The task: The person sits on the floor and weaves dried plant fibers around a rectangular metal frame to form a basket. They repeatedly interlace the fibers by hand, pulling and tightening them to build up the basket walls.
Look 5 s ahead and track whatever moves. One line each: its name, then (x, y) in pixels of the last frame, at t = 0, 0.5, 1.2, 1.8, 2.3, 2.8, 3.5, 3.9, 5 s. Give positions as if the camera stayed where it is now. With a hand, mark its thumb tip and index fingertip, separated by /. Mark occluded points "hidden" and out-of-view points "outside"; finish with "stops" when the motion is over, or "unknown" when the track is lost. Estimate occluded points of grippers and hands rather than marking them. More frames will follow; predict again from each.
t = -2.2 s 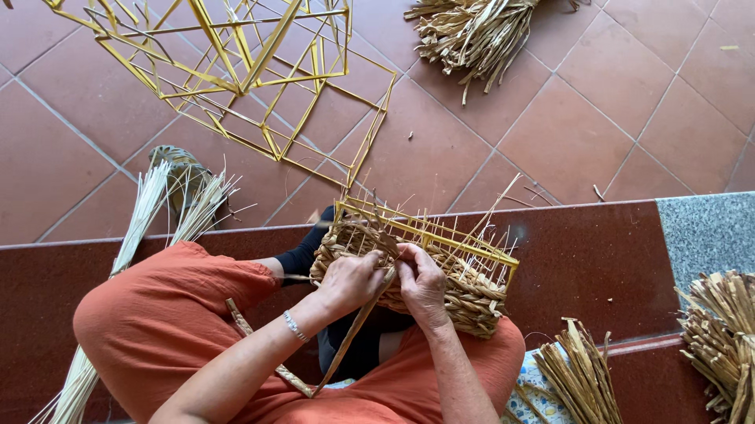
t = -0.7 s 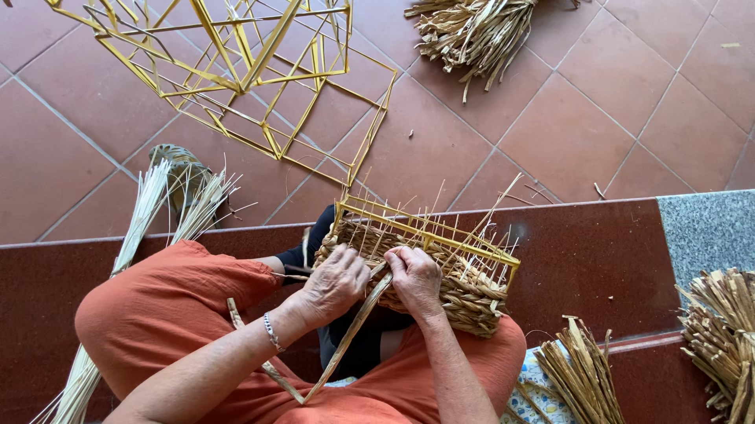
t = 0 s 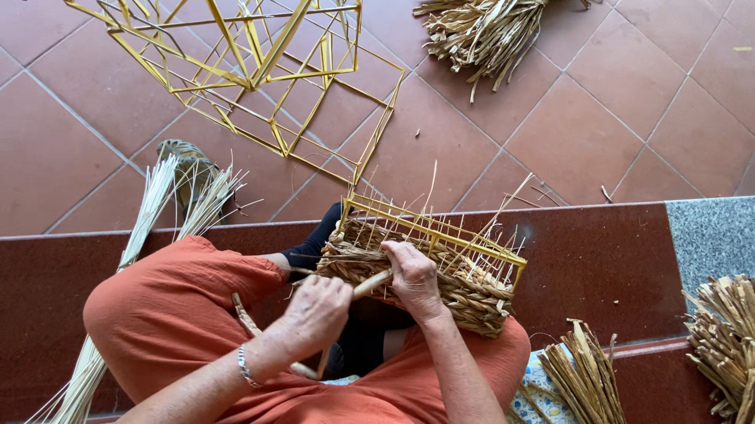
thick dried fiber strand: (304, 370) (317, 166) (308, 238) (279, 247) (291, 238) (288, 242) (264, 306) (290, 323) (298, 339)
left hand: (342, 307)/(341, 295) (375, 268)/(379, 253) (369, 279)/(372, 261) (353, 271)/(347, 251) (351, 259)/(355, 251) (366, 264)/(371, 250) (366, 283)/(368, 267) (348, 247)/(344, 242) (340, 253)/(337, 245)
right hand: (388, 251)/(385, 242) (396, 256)/(392, 253) (383, 255)/(379, 248) (382, 249)/(387, 241) (374, 264)/(369, 251) (383, 250)/(378, 244) (372, 250)/(370, 242) (382, 252)/(381, 241) (507, 292)/(508, 281)

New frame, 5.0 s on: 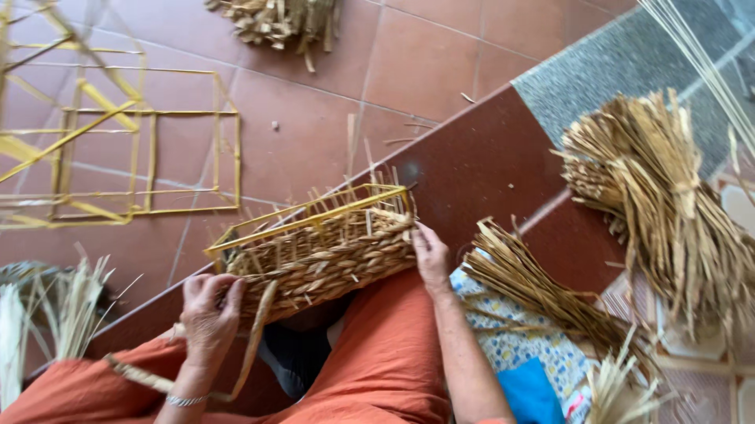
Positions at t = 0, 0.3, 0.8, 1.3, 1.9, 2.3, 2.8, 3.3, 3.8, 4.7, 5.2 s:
woven basket on yellow metal frame: (316, 253) (302, 255) (299, 259) (323, 251) (326, 248) (322, 246) (329, 245) (326, 246) (330, 243) (329, 247) (322, 248)
thick dried fiber strand: (236, 389) (245, 331) (241, 330) (231, 393) (239, 385) (237, 391) (247, 389) (132, 378) (207, 248) (234, 291) (169, 310)
thin-tipped dried fiber strand: hidden hidden hidden (335, 308) outside (168, 327) (167, 328) (154, 333) (161, 327) (156, 326) (146, 330)
left hand: (240, 284)/(234, 278) (234, 292)/(224, 280) (224, 289)/(216, 283) (321, 321)/(320, 297) outside (275, 273)/(271, 270) (288, 276)/(278, 274) (228, 317)/(232, 312) (276, 260)/(268, 254) (248, 282)/(241, 278) (248, 310)/(228, 293)
right hand: (415, 230)/(414, 220) (411, 241)/(420, 229) (484, 270)/(484, 270) (358, 320)/(360, 308) (283, 262)/(279, 252) (294, 276)/(290, 272) (290, 260)/(288, 253) (280, 266)/(269, 258) (287, 264)/(279, 259) (270, 263)/(271, 260) (261, 262)/(247, 255)

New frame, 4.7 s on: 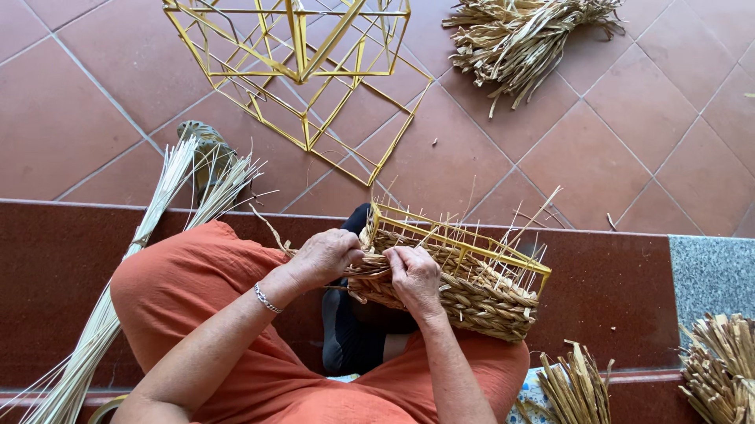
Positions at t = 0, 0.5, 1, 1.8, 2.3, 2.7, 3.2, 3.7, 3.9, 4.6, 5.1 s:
thick dried fiber strand: (363, 259) (322, 243) (279, 245) (293, 250) (301, 249) (302, 249) (300, 250) (341, 257) (341, 257) (319, 251) (336, 248)
thin-tipped dried fiber strand: (281, 241) (279, 241) (290, 199) (377, 186) (375, 177) (369, 171) (354, 154) (293, 230) (275, 226) (430, 361) (420, 358)
left hand: (361, 255)/(356, 248) (353, 278)/(349, 255) (348, 250)/(358, 239) (383, 230)/(392, 223) (374, 226)/(377, 216) (374, 219)/(379, 223) (363, 225)/(368, 219) (259, 201)/(293, 217) (286, 210)/(315, 233) (360, 275)/(350, 271) (372, 246)/(371, 240)
right hand: (389, 253)/(390, 251) (386, 248)/(381, 236) (378, 252)/(381, 246) (382, 239)/(385, 231) (383, 251)/(389, 236) (409, 256)/(409, 250) (405, 258)/(405, 253) (403, 260)/(404, 254) (404, 257)/(403, 257) (388, 251)/(390, 250) (390, 254)/(397, 257)

